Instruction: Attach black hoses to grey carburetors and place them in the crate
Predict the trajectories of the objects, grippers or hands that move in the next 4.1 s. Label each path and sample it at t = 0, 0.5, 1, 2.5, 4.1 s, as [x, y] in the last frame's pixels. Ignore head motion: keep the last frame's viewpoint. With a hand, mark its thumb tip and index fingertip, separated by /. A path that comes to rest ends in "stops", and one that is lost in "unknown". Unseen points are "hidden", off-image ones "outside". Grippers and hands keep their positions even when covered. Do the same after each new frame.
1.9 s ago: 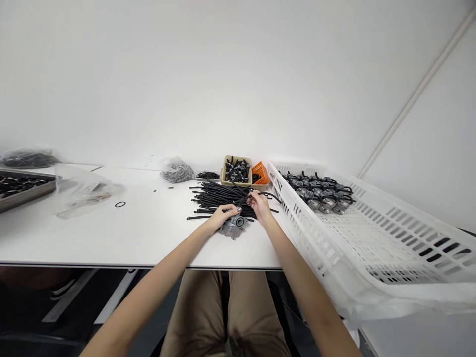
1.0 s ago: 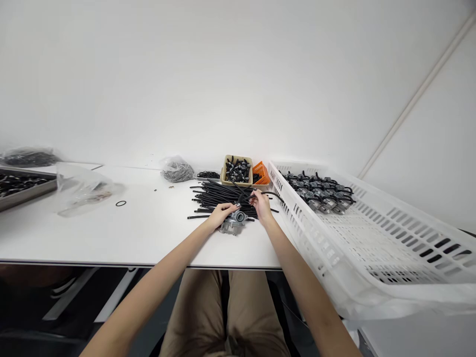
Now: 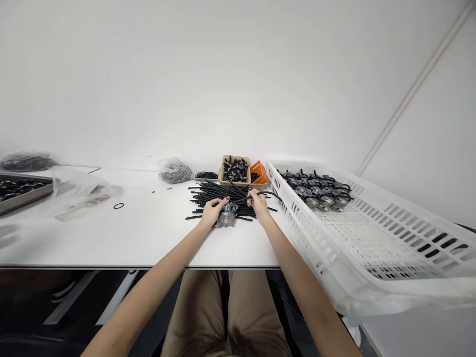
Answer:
grey metal carburetor: [227, 214] [227, 214] [222, 209] [220, 208] [218, 203]
black rubber hose: [264, 192] [256, 197] [250, 201] hidden [258, 207]
left hand: [229, 198]/[227, 206] [229, 198]/[226, 206] [216, 193]/[217, 202] [211, 193]/[213, 200] [208, 192]/[209, 195]
right hand: [250, 189]/[251, 196] [253, 187]/[254, 198] [231, 205]/[237, 211] unknown

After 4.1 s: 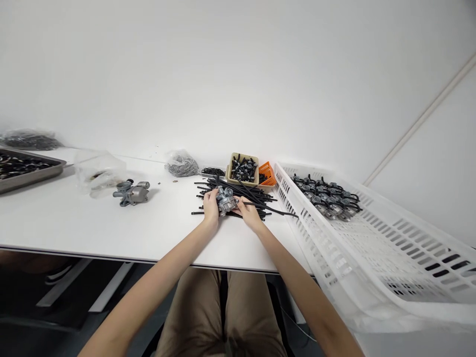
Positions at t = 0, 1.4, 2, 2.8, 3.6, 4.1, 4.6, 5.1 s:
black rubber hose: [267, 208] [264, 218] [270, 209] [246, 200] [244, 200] [244, 200] [244, 200] [236, 205]
left hand: [217, 189]/[217, 192] [214, 193]/[213, 192] [227, 191]/[228, 185] unknown
right hand: [237, 200]/[232, 199] [232, 203]/[227, 200] [241, 202]/[239, 204] [241, 200]/[247, 200] [242, 202]/[238, 186] [241, 212]/[240, 184] [242, 211]/[241, 185] [246, 196]/[247, 193]

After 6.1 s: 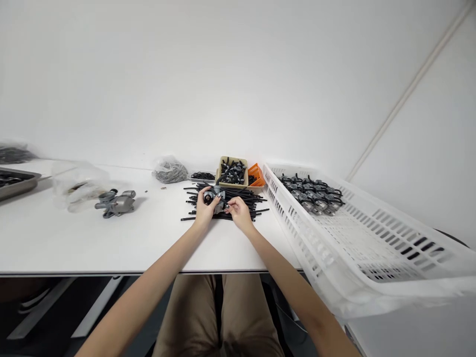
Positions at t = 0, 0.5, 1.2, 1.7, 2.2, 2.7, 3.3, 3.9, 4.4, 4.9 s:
grey metal carburetor: [216, 199] [219, 199] [281, 180] [330, 192] [353, 197] [346, 205] [343, 205] [344, 203] [347, 210] [347, 210]
black rubber hose: [226, 206] [229, 200] [304, 164] [332, 181] [345, 189] [349, 201] [346, 202] [349, 200] [352, 204] [352, 204]
left hand: [220, 195]/[211, 188] [221, 195]/[213, 187] [230, 207]/[230, 193] [235, 215]/[237, 202] [241, 224]/[245, 212] [240, 229]/[245, 217] [240, 233]/[247, 220] [241, 228]/[248, 220] [237, 228]/[247, 220] [228, 217]/[235, 213]
right hand: [227, 206]/[229, 206] [227, 204]/[232, 197] [267, 189]/[294, 175] unknown

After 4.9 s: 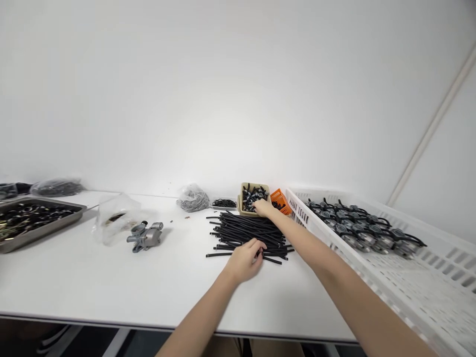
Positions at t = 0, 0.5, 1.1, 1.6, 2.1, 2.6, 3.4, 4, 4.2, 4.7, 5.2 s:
grey metal carburetor: [147, 236] [147, 236] [146, 238] [155, 237] [255, 280] [270, 255] [267, 259] [263, 257] [262, 258] [261, 252] [259, 252]
small metal cap with black elbow: [255, 204] [264, 208] [277, 231] [275, 230] [268, 232] [271, 231] [271, 231] [266, 235] stops
left hand: [258, 254]/[267, 249] [258, 253]/[266, 251] [135, 244]/[134, 232] [146, 248]/[141, 248] [266, 264]/[252, 268] [279, 266]/[276, 243] [266, 250]/[259, 241] [266, 248]/[254, 252] [265, 247]/[255, 250] [266, 254]/[260, 235] [262, 258]/[259, 231]
right hand: [252, 205]/[254, 203] [264, 205]/[261, 204] [270, 225]/[269, 225] [268, 227]/[266, 228] [266, 227]/[265, 228] [270, 222]/[270, 223] [270, 224]/[267, 226] [265, 228]/[263, 229] [265, 228]/[262, 231] [271, 223]/[269, 225] [268, 233]/[264, 228]

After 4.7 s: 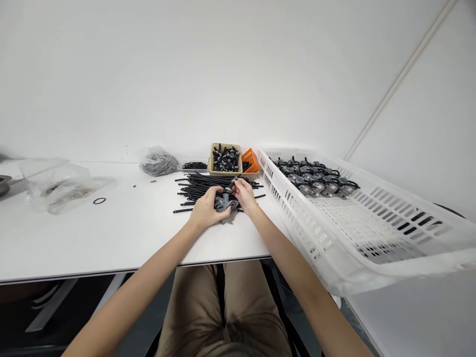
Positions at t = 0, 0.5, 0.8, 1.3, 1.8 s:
right hand: [233, 180]/[233, 183] [229, 189]/[226, 184] [229, 190]/[226, 184] [229, 194]/[226, 187] [227, 194]/[226, 189]

